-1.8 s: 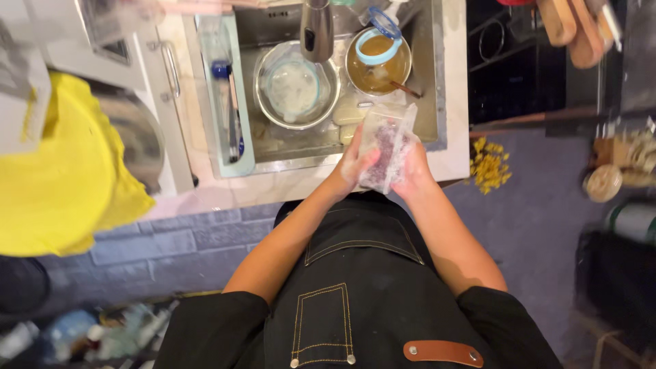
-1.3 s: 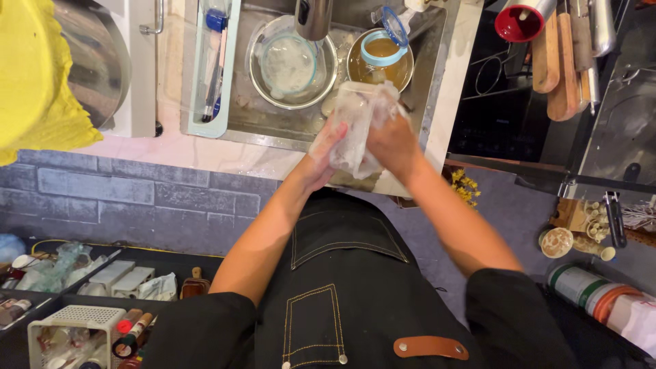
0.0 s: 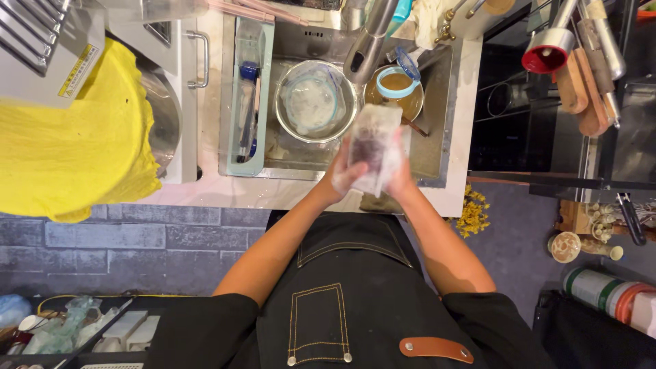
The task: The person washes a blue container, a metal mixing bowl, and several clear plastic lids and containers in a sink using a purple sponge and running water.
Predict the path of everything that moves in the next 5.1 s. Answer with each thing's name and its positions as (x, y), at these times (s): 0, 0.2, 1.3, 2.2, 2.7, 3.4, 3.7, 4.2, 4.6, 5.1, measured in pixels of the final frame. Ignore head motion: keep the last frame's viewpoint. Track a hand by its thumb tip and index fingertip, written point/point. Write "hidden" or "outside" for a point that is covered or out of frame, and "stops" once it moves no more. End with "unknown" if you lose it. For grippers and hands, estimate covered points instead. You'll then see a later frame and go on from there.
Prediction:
purple sponge: (367, 154) (368, 145) hidden hidden hidden hidden hidden (416, 88) (375, 121) (433, 121)
clear rectangular plastic container: (375, 149) (372, 138) (368, 140) (325, 99) stops
cream lid with black patterned underside: (358, 136) (358, 136) (358, 136) (358, 136) (358, 136) (360, 136) (368, 146) (376, 139) (388, 113) (375, 114)
left hand: (367, 166)/(355, 124) (362, 156)/(352, 113) (347, 125)/(353, 124) (319, 131)/(318, 120) (327, 139)/(327, 124) (349, 142)/(351, 126) (354, 144)/(358, 126) (356, 145)/(356, 138) (370, 136)/(368, 128) (364, 118)/(367, 113)
right hand: (401, 129)/(367, 128) (401, 128)/(368, 123) (395, 119)/(376, 122) (381, 134)/(381, 128) (380, 141)/(381, 141) (378, 126)/(378, 129) (379, 135)/(380, 136) (419, 89)/(412, 86) (378, 129)/(374, 109) (447, 112)/(441, 106)

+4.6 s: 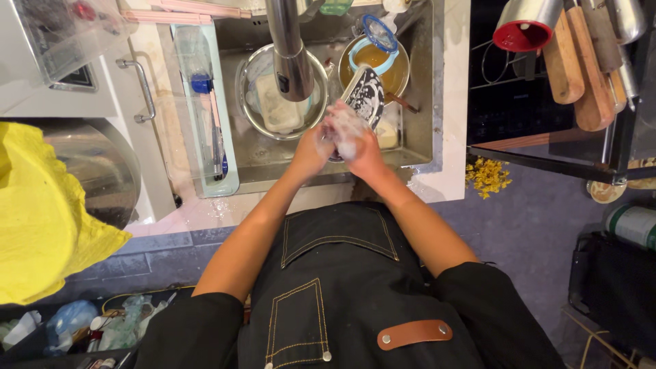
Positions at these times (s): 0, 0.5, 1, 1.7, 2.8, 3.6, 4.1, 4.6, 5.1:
purple sponge: (336, 128) (409, 109) (397, 131) (366, 134) (344, 139) (376, 123) (397, 127) (383, 134) hidden
cream lid with black patterned underside: (361, 103) (340, 115) (350, 120) (352, 138) (349, 109) (354, 130) (336, 133) (301, 102) (323, 86)
left hand: (338, 141)/(336, 129) (319, 130)/(321, 125) (344, 120)/(331, 112) (355, 138)/(355, 120) (318, 105)/(314, 95) (345, 138)/(342, 116) (307, 125)/(306, 115) (284, 101)/(267, 89) (325, 133)/(320, 113)
right hand: (342, 135)/(331, 116) (422, 98)/(417, 89) (417, 108)/(405, 109) (377, 131)/(362, 102) (341, 145)/(340, 137) (390, 112)/(399, 88) (413, 107)/(386, 106) (380, 113)/(373, 117) (375, 139)/(382, 128)

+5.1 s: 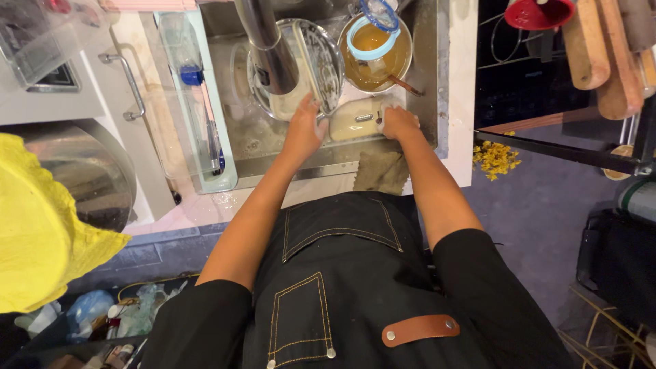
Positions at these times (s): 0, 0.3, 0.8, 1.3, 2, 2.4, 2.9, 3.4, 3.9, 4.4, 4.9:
purple sponge: hidden hidden hidden hidden (348, 125) (358, 123) (370, 122) (381, 120) (351, 128) (356, 123) (367, 112)
cream lid with black patterned underside: (359, 120) (355, 121) (365, 128) (365, 138) (341, 126) (337, 127) (358, 130) (360, 126) (353, 121) (337, 110) (341, 118)
left hand: (325, 122)/(319, 101) (322, 142)/(320, 122) (322, 154)/(321, 129) (339, 149)/(349, 134) (343, 125)/(336, 100) (338, 136)/(338, 101) (352, 140)/(358, 117) (340, 125)/(331, 105) (343, 129)/(332, 109) (319, 113)/(312, 93) (328, 113)/(326, 98)
right hand: (378, 125)/(384, 113) (371, 115)/(369, 115) (375, 119)/(380, 118) (365, 122)/(360, 117) (359, 113)/(345, 92) (338, 114)/(336, 95) (374, 116)/(357, 101) (416, 98)/(405, 83) (368, 106)/(362, 94) (364, 103)/(351, 101) (372, 89)/(369, 81)

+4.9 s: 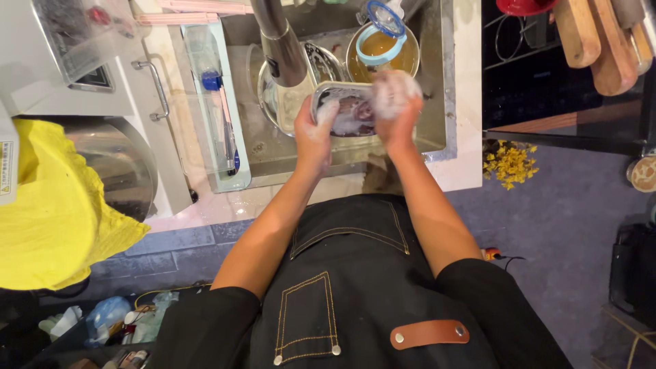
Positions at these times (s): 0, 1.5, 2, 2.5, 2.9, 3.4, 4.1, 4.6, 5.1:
purple sponge: (375, 103) (406, 97) (349, 86) (325, 103) (355, 89) (364, 91) (348, 132) (345, 134) (343, 135)
cream lid with black patterned underside: (351, 110) (361, 111) (331, 74) (322, 85) (340, 80) stops
round clear plastic container: hidden hidden hidden (248, 54) (276, 57) (319, 99) (302, 122) (258, 153) (309, 145)
metal mixing bowl: (301, 89) (301, 89) (301, 89) (301, 89) (316, 111) (319, 103) stops
left hand: (338, 105)/(336, 92) (330, 97)/(319, 81) (273, 89)/(244, 78) (260, 61)/(260, 56) (300, 74)/(286, 73) (297, 106)/(278, 98) (340, 112)/(316, 92) (252, 156)/(232, 139) (309, 110)/(278, 84)
right hand: (380, 79)/(377, 73) (397, 115)/(404, 86) (353, 96)/(341, 69) (327, 116)/(318, 93) (346, 98)/(355, 77) (350, 97)/(359, 76) (333, 104)/(327, 106) (259, 131)/(253, 124) (310, 111)/(307, 100)

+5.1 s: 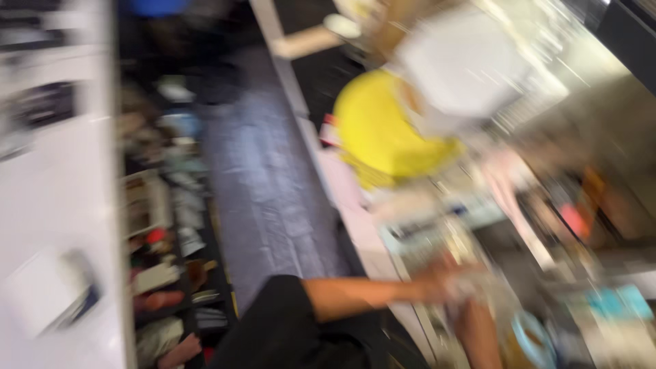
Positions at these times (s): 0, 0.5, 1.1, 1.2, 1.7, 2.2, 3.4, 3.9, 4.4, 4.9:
purple sponge: (447, 327) (443, 323) (456, 344) (458, 347) (469, 366) (467, 346) hidden outside (491, 360) (477, 322)
round clear plastic container: (453, 303) (476, 351) (490, 361) (498, 368) outside outside (515, 365) (500, 342) outside outside
left hand: (476, 296)/(489, 269) (474, 326)/(488, 313) (486, 341)/(507, 330) (492, 346)/(511, 333) outside/(516, 352) outside/(526, 353) (519, 359)/(535, 343) (497, 317)/(511, 310) (471, 359)/(481, 365) (463, 358)/(474, 357)
right hand: (457, 290)/(462, 285) (447, 342)/(453, 339) (446, 349)/(450, 350) (448, 332)/(449, 331) outside (474, 368)/(478, 363) (492, 362)/(495, 363) outside outside (513, 306)/(506, 314)

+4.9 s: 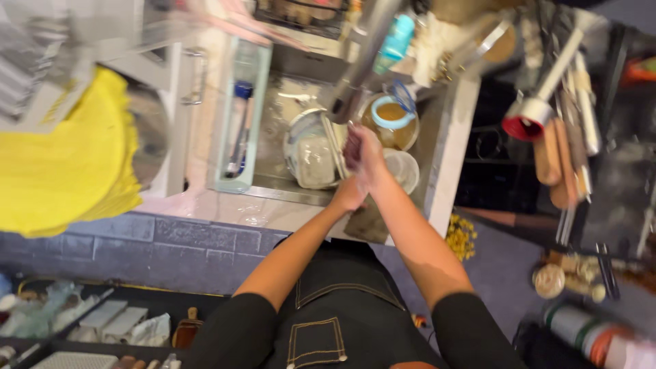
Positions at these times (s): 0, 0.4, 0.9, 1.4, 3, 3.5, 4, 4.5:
purple sponge: (353, 150) (304, 30) stops
left hand: (368, 184)/(373, 173) (321, 162)/(323, 154) (339, 93)/(351, 87) (357, 93)/(362, 86) (340, 73)/(368, 70) (362, 81)/(364, 76) (357, 74)/(369, 73) (353, 102)/(357, 96)
right hand: (352, 121)/(355, 132) (339, 59)/(347, 31) (339, 104)/(340, 95) (344, 105)/(331, 101) (373, 113)/(354, 105) (339, 97)/(327, 96) (341, 84)/(335, 77) (354, 82)/(352, 70)

